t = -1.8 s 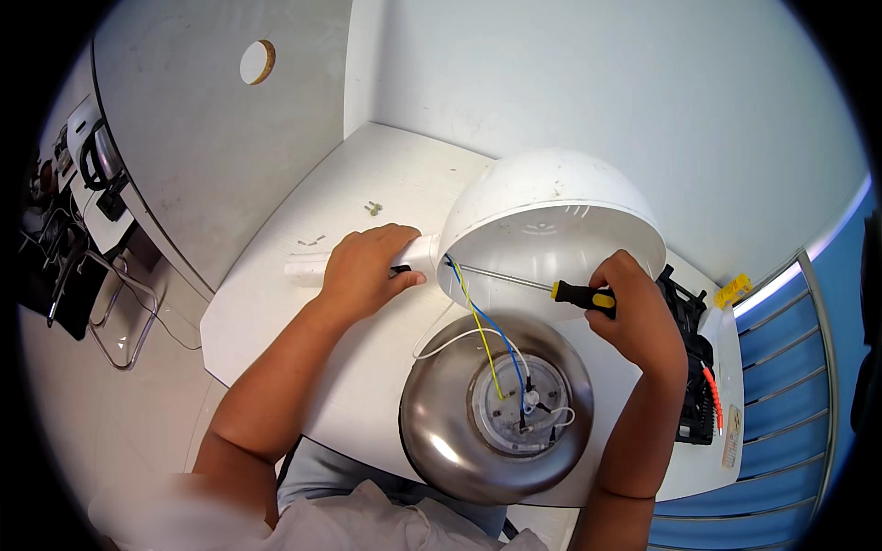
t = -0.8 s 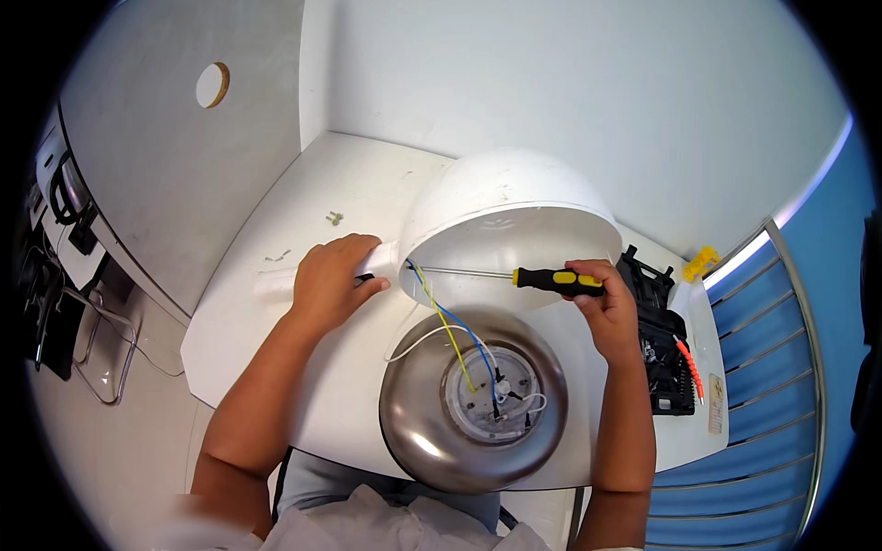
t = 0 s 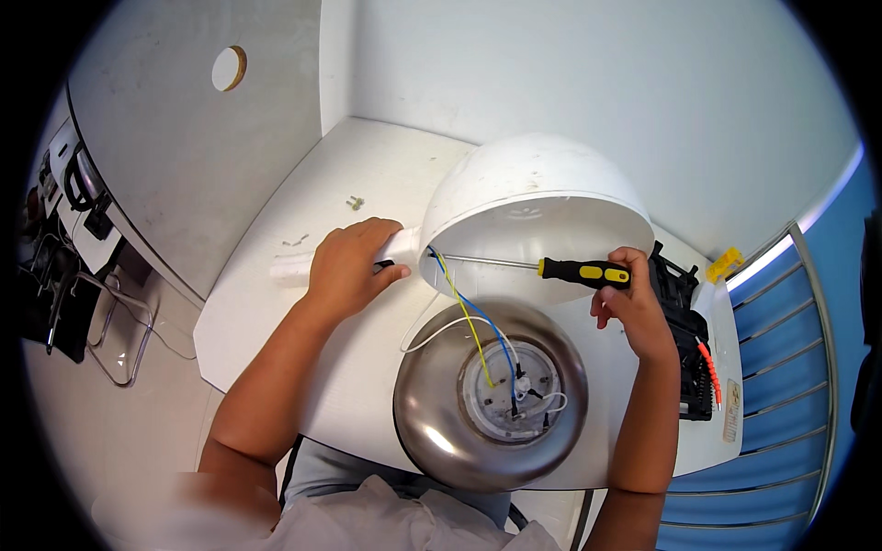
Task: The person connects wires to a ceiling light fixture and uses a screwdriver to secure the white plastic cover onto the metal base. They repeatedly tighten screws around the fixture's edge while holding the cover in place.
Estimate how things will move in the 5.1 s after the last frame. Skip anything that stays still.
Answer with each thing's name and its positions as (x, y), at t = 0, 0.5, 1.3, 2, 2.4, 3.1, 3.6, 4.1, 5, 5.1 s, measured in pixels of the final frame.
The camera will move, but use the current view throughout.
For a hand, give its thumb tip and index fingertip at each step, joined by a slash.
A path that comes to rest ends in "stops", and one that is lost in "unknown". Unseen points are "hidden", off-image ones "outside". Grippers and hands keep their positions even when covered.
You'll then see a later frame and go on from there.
right hand: (606, 273)/(606, 263) (612, 267)/(610, 250) (607, 265)/(608, 252) (603, 272)/(606, 256) (605, 276)/(616, 243) (607, 277)/(615, 250) (604, 266)/(606, 249) (599, 266)/(594, 269) (597, 266)/(602, 248) (597, 271)/(601, 255)

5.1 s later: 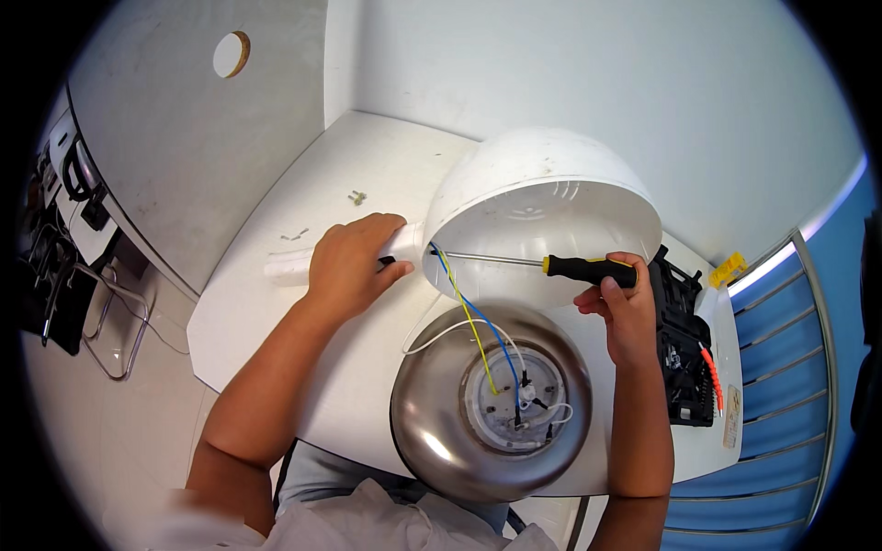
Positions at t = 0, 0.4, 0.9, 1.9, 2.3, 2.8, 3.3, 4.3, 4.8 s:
black and yellow screwdriver: (546, 264) (545, 268) (545, 272) (616, 331) (609, 378) (607, 385) (605, 375) (738, 458) (733, 486)
left hand: (405, 268)/(399, 226) (404, 269)/(398, 228) (404, 270)/(397, 228) (384, 258)/(380, 219) (385, 259)/(380, 219) (387, 259)/(381, 219) (388, 261)/(382, 221) (385, 265)/(384, 221) (381, 263)/(380, 219)
right hand: (605, 274)/(608, 257) (607, 267)/(598, 269) (610, 282)/(621, 265) (647, 343)/(730, 254) (635, 383)/(730, 257) (635, 389)/(732, 265) (609, 392)/(669, 295) (802, 441)/(850, 317) (794, 467)/(851, 327)

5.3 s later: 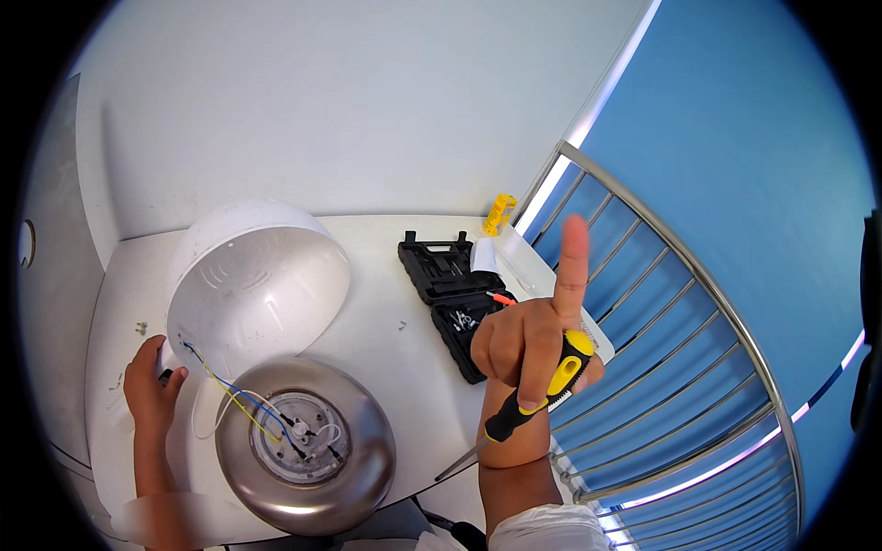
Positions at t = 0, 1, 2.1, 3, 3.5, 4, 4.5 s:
black and yellow screwdriver: (507, 419) (478, 396) (421, 278) (294, 297) (264, 305) (254, 319) (212, 362)
left hand: (179, 376)/(159, 340) (179, 375)/(160, 340) (179, 373)/(157, 339) (185, 382)/(180, 343) (181, 374)/(188, 351) (183, 376)/(185, 375) (184, 374)/(186, 372)
right hand: (586, 388)/(565, 200) (540, 385)/(481, 214) (425, 252)/(427, 221) (356, 248)/(359, 215) (321, 258)/(323, 234) (317, 286)/(327, 238) (266, 383)/(288, 315)

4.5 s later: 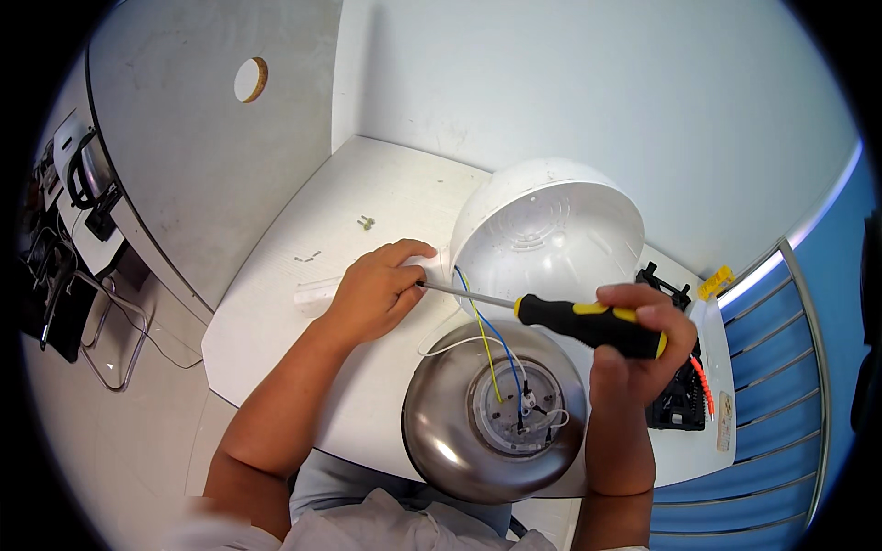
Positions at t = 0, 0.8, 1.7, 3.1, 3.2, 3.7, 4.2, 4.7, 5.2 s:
black and yellow screwdriver: (531, 310) (580, 264) (570, 265) (548, 268) (552, 262) (551, 261) (551, 263) stops
left hand: (414, 289)/(417, 289) (417, 297)/(404, 252) stops
right hand: (588, 356)/(645, 310) (645, 251)/(656, 236) (628, 250)/(632, 242) (618, 254)/(610, 252) (626, 255)/(612, 247) (620, 253)/(614, 250) (624, 251)/(615, 246) (620, 259)/(619, 256) (617, 265)/(620, 260)

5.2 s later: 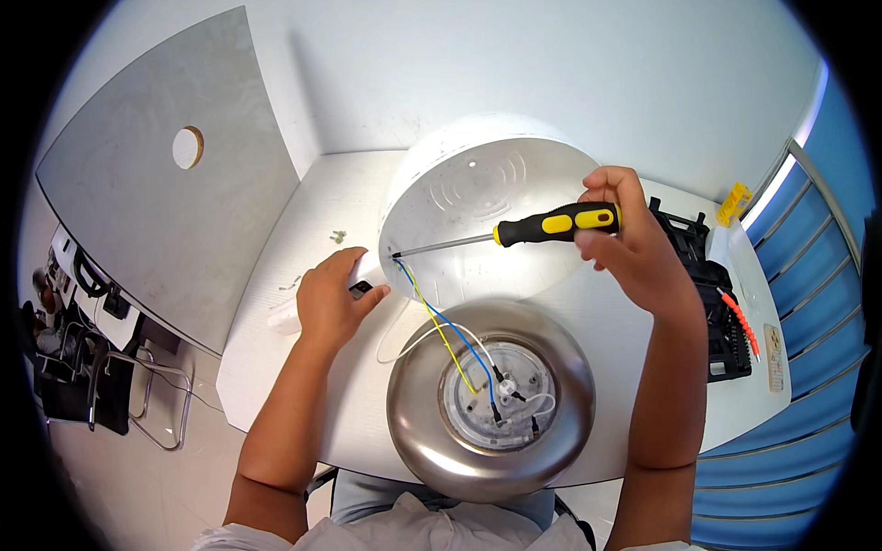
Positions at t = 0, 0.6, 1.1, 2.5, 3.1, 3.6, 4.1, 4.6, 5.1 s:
right hand: (578, 209)/(585, 202) (573, 220)/(587, 217) (578, 217)/(591, 224) (573, 203)/(585, 189) (585, 189)/(580, 188) (575, 206)/(577, 198) (564, 221)/(578, 196) (563, 219)/(584, 192) (569, 206)/(588, 182)

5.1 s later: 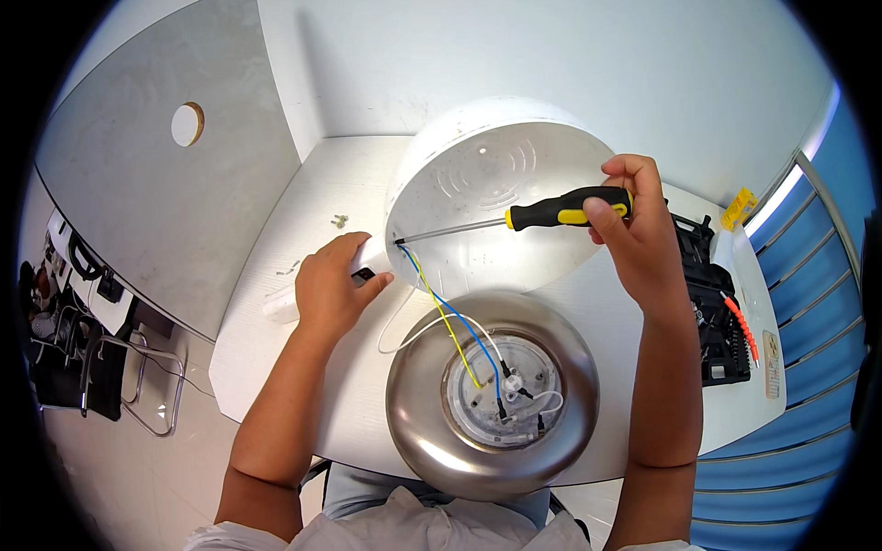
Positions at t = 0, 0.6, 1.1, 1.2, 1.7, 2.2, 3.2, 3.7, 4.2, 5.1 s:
right hand: (585, 199)/(604, 175) (591, 221)/(600, 177) (589, 210)/(601, 179) (591, 219)/(600, 177) (582, 203)/(597, 191) (582, 212)/(593, 195) (579, 211)/(588, 198) (584, 223)/(581, 192) (589, 228)/(595, 196) (589, 194)/(594, 182)

